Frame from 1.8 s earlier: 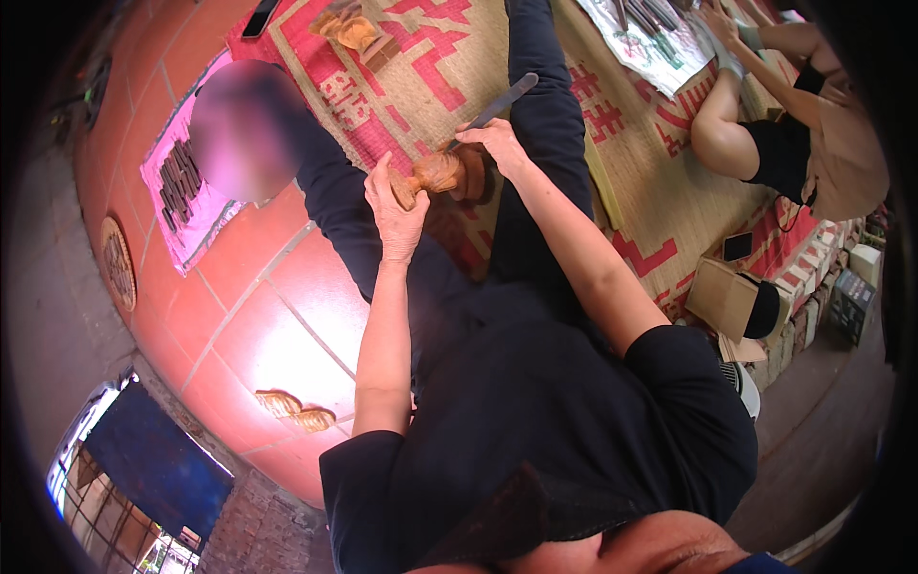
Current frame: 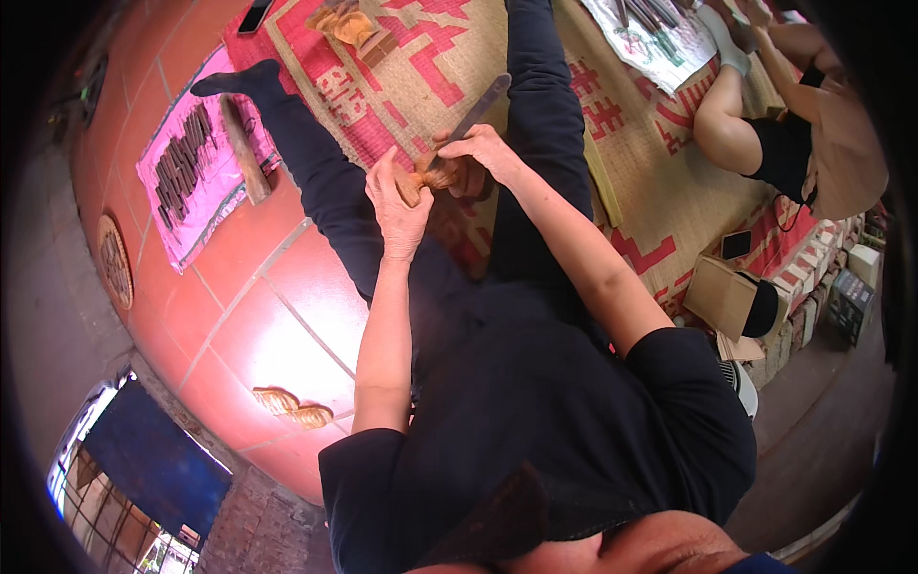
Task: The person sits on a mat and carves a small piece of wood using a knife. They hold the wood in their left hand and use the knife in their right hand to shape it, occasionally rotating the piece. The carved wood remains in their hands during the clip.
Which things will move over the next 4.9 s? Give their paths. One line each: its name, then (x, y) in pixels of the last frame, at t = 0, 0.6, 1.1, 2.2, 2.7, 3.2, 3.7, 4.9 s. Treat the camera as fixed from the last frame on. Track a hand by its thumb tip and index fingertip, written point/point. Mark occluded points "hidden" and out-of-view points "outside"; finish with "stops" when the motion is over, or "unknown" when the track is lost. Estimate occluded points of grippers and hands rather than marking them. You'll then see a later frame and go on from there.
long flat metal carving knife: (469, 119) (483, 107) (465, 111) (467, 108) (490, 104) (475, 107) (485, 103) (477, 106)
right hand: (446, 150)/(439, 145) (448, 133)/(445, 130) (440, 137)/(440, 134) (443, 130)/(445, 129) (454, 127)/(455, 122) (446, 134)/(447, 130) stops

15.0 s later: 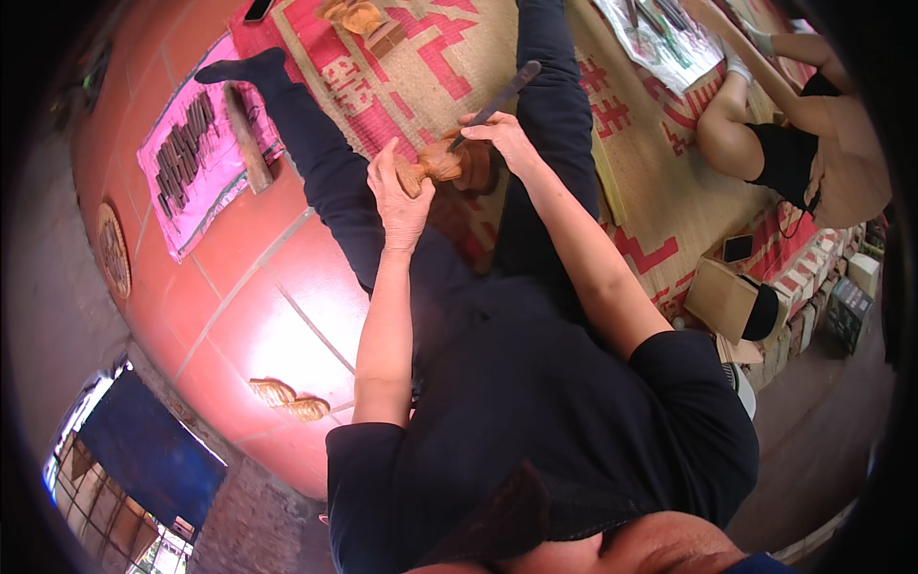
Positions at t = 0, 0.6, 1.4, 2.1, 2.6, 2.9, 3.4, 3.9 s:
left hand: (425, 182)/(395, 141) (424, 179)/(393, 140) (419, 180)/(387, 142) (419, 180)/(387, 142) (419, 181)/(387, 142) (419, 181)/(388, 143) (419, 180)/(388, 143) (446, 196)/(400, 149)

